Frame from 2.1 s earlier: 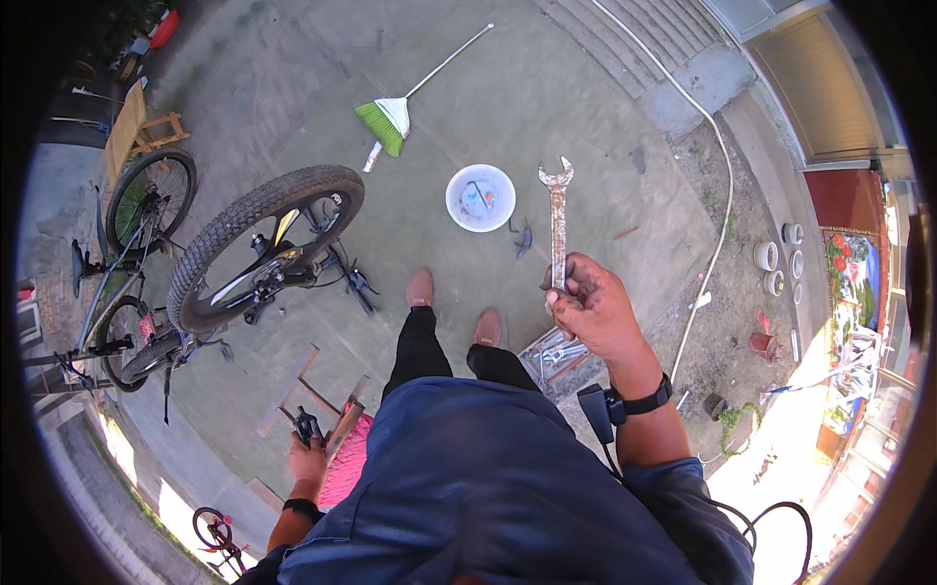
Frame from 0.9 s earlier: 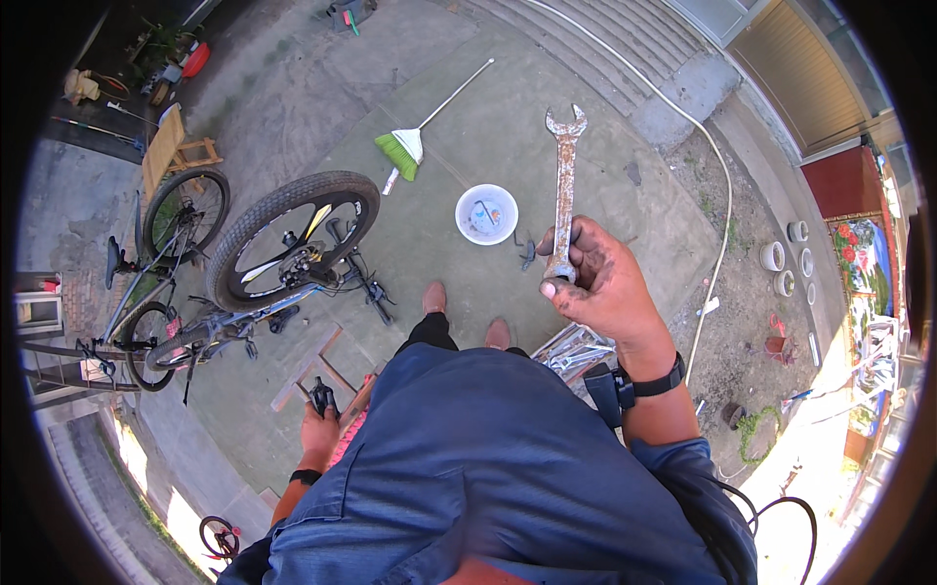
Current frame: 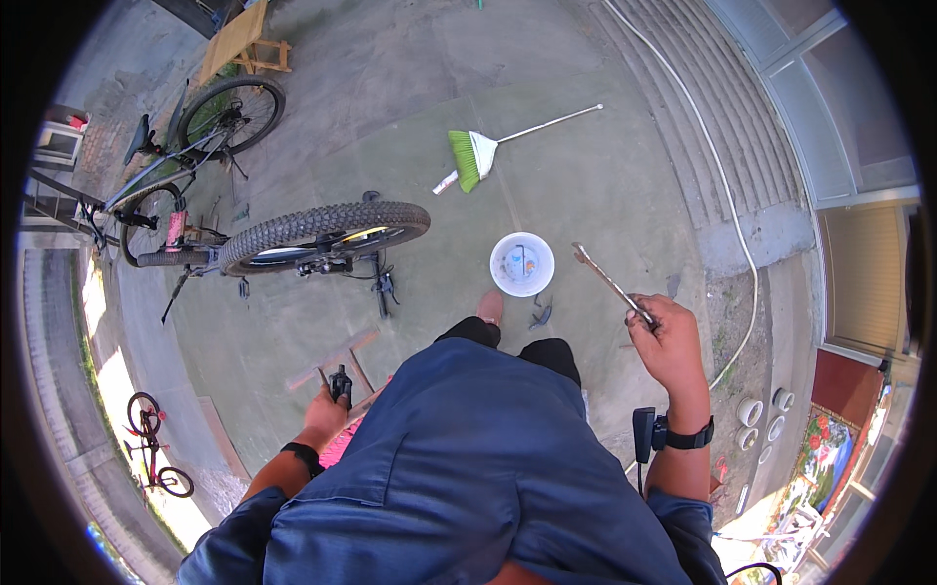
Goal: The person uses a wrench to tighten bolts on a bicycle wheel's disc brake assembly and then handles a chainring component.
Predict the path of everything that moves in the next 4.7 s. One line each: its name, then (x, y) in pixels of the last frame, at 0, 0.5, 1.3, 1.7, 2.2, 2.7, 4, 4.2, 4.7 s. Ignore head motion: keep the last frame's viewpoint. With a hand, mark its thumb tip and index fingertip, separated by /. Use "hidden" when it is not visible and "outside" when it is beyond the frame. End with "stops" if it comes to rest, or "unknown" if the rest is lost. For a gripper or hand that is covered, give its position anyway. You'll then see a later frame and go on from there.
rusty open-end wrench: (612, 285) (648, 162) outside outside outside (214, 96) (215, 136) (227, 132) (248, 142)
wooden folding stool with pink woven seat: (346, 417) (414, 392) (557, 295) (540, 186) (486, 85) (398, 98) (291, 134) (288, 134) (304, 144)
black bicycle pedal: (340, 386) (398, 376) (526, 301) (530, 217) (493, 130) (416, 124) (309, 149) (304, 151) (317, 168)
left hand: (344, 397)/(329, 391) (404, 386)/(384, 386) (541, 301)/(527, 324) (541, 204)/(539, 235) (494, 114)/(511, 133) (412, 111)/(430, 125) (305, 139)/(318, 142) (301, 142)/(313, 145) (315, 158)/(325, 158)
right hand: (636, 314)/(635, 304) (668, 163)/(665, 161) outside outside outside (215, 92)/(214, 97) (214, 133)/(215, 137) (226, 130)/(228, 133) (247, 137)/(248, 140)

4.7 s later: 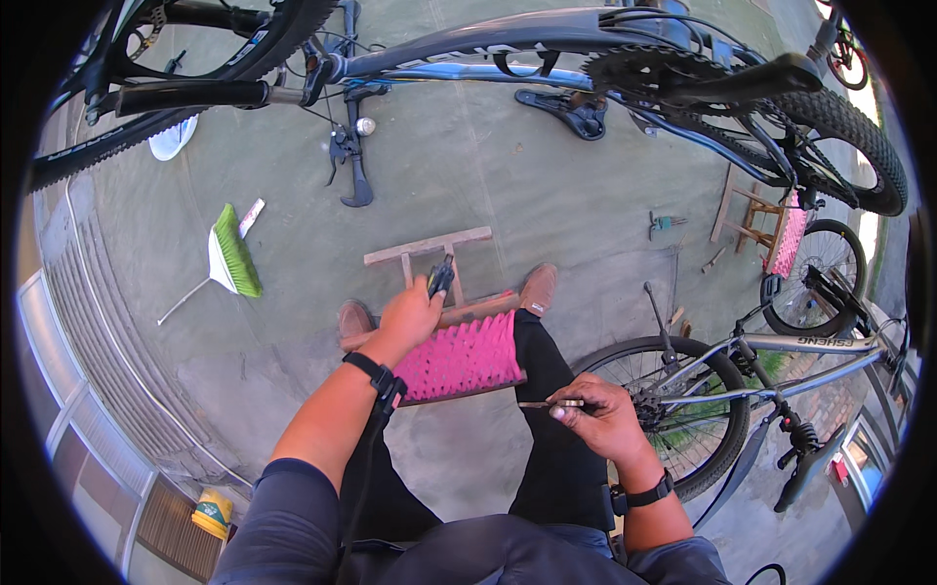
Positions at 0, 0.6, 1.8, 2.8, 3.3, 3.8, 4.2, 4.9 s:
rusty open-end wrench: (553, 405) (399, 443) (146, 462) hidden hidden hidden hidden hidden
wooden folding stool with pink woven seat: (447, 336) (411, 335) stops
black bicycle pedal: (439, 276) (278, 378) (131, 447) hidden hidden hidden hidden outside
left hand: (435, 299)/(420, 293) (276, 399)/(301, 375) (132, 447)/(131, 440) unknown
right hand: (552, 420)/(553, 408) (444, 477)/(441, 463) (100, 423)/(103, 399) unknown

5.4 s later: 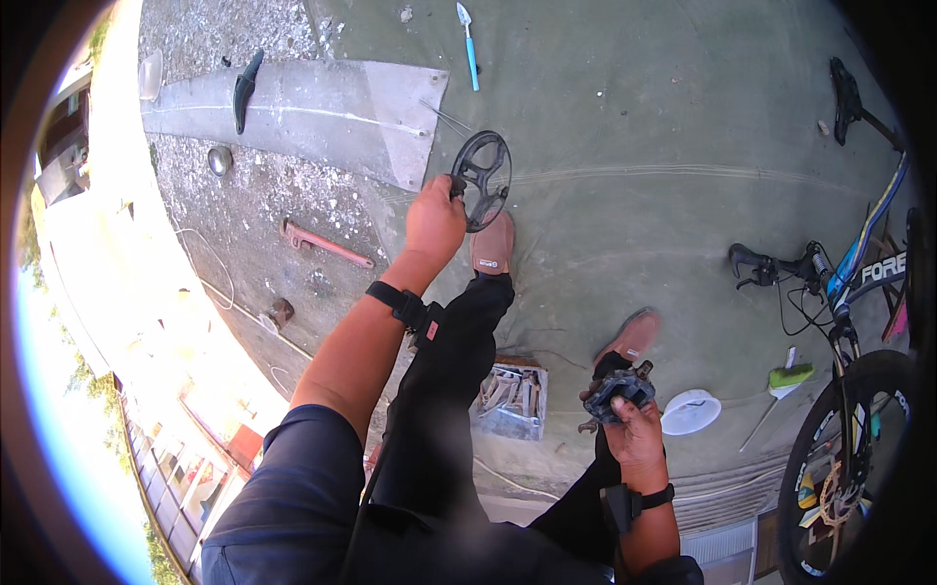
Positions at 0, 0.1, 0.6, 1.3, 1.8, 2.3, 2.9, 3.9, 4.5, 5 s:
rusty open-end wrench: (590, 426) (598, 453) (644, 572) (619, 574) (610, 574) (665, 579) hidden hidden hidden hidden
black bicycle pedal: (618, 395) (627, 414) (673, 550) (594, 552) (633, 567) (680, 569) (724, 548) hidden hidden hidden
round black chainring guard: (480, 181) (500, 210) (570, 451) (693, 540) (721, 575) (774, 563) (802, 538) hidden hidden hidden
left hand: (458, 199)/(456, 190) (468, 230)/(466, 220) (512, 467)/(517, 460) (678, 571)/(700, 566) (721, 582)/(734, 573) (776, 564)/(784, 555) (791, 552)/(796, 547) unknown
right hand: (619, 403)/(614, 378) (624, 425)/(624, 397) (662, 543)/(674, 519) (589, 538)/(594, 533) (629, 557)/(634, 552) (679, 566)/(682, 562) (723, 542)/(727, 539) unknown

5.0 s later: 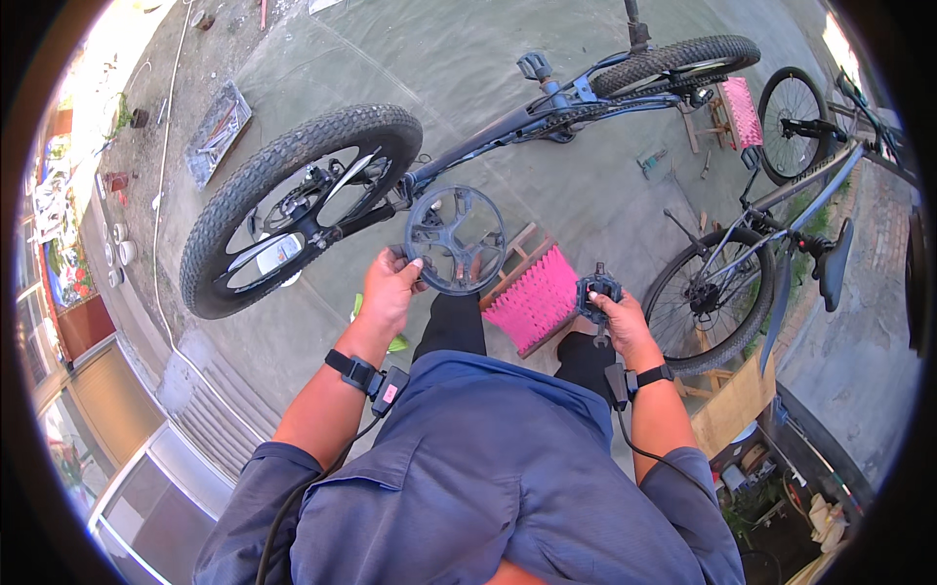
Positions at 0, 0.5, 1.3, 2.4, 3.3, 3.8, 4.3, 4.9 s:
rusty open-end wrench: (602, 336) hidden hidden (549, 226) stops
wooden folding stool with pink woven seat: (530, 295) (530, 295) (542, 289) (555, 258) stops
black bicycle pedal: (597, 294) (578, 216) hidden (535, 267) (535, 267) (535, 267) hidden hidden
round black chainring guard: (455, 240) (472, 258) (524, 254) (518, 191) (575, 168) (555, 112) stops
left hand: (418, 259)/(415, 250) (454, 274)/(450, 273) (522, 268)/(516, 269) (519, 197)/(519, 201) (536, 207)/(517, 188) (514, 143)/(510, 139) (517, 135)/(515, 130) (519, 137)/(518, 136)
right hand: (593, 293)/(592, 286) (572, 232)/(573, 226) (537, 257)/(540, 252) (548, 201)/(546, 195) (611, 169)/(608, 149) (605, 107)/(602, 84) (593, 96)/(593, 80) (592, 98)/(595, 89)

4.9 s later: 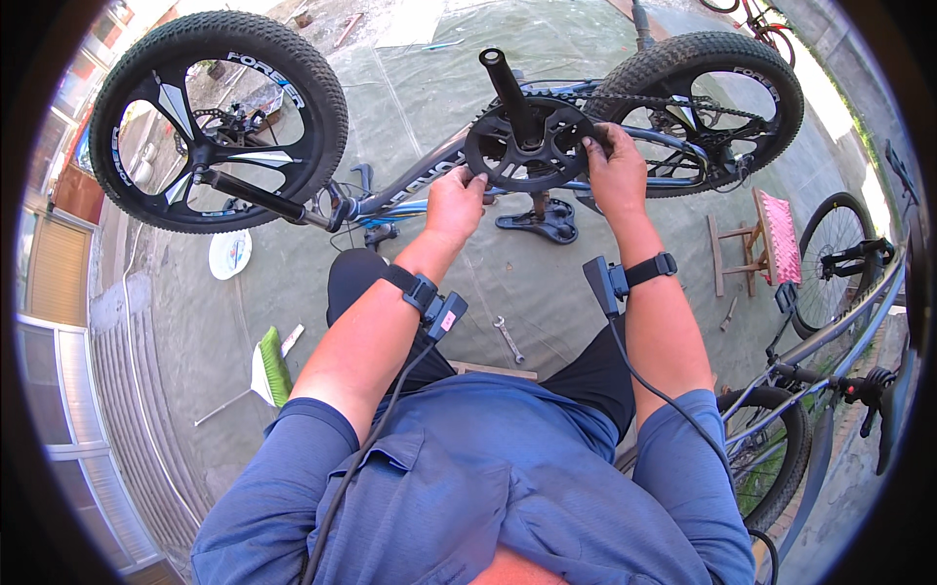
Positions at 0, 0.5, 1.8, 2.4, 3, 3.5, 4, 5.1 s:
left hand: (484, 176)/(486, 179) (482, 169)/(481, 170) (476, 161)/(471, 159) (476, 162)/(475, 159) (474, 163)/(472, 166) (474, 169)/(472, 179) (473, 172)/(471, 182) (467, 168)/(467, 173)

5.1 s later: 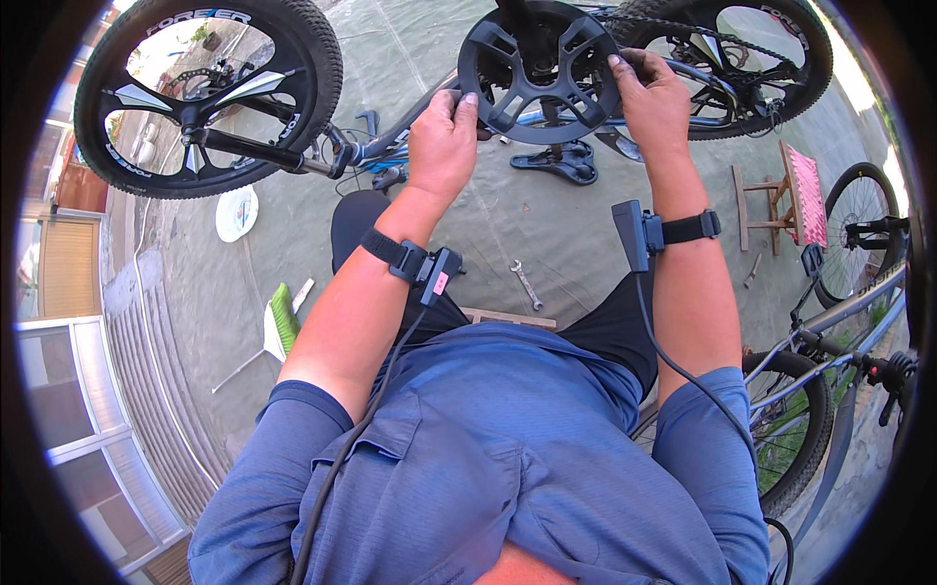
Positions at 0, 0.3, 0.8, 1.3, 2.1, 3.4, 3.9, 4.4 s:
round black chainring guard: (540, 73) (539, 72) (539, 73) (537, 73) (539, 76) (542, 83) (531, 63) outside
left hand: (473, 98)/(474, 104) (470, 99)/(470, 104) (472, 102)/(469, 103) (469, 101)/(466, 100) (472, 104)/(469, 100) (485, 107)/(483, 104) (448, 84)/(446, 84) (382, 2)/outside
right hand: (613, 58)/(616, 56) (611, 63)/(617, 58) (613, 68)/(613, 63) (612, 71)/(612, 64) (613, 79)/(613, 74) (618, 87)/(622, 70) (616, 75)/(619, 58) (597, 1)/outside

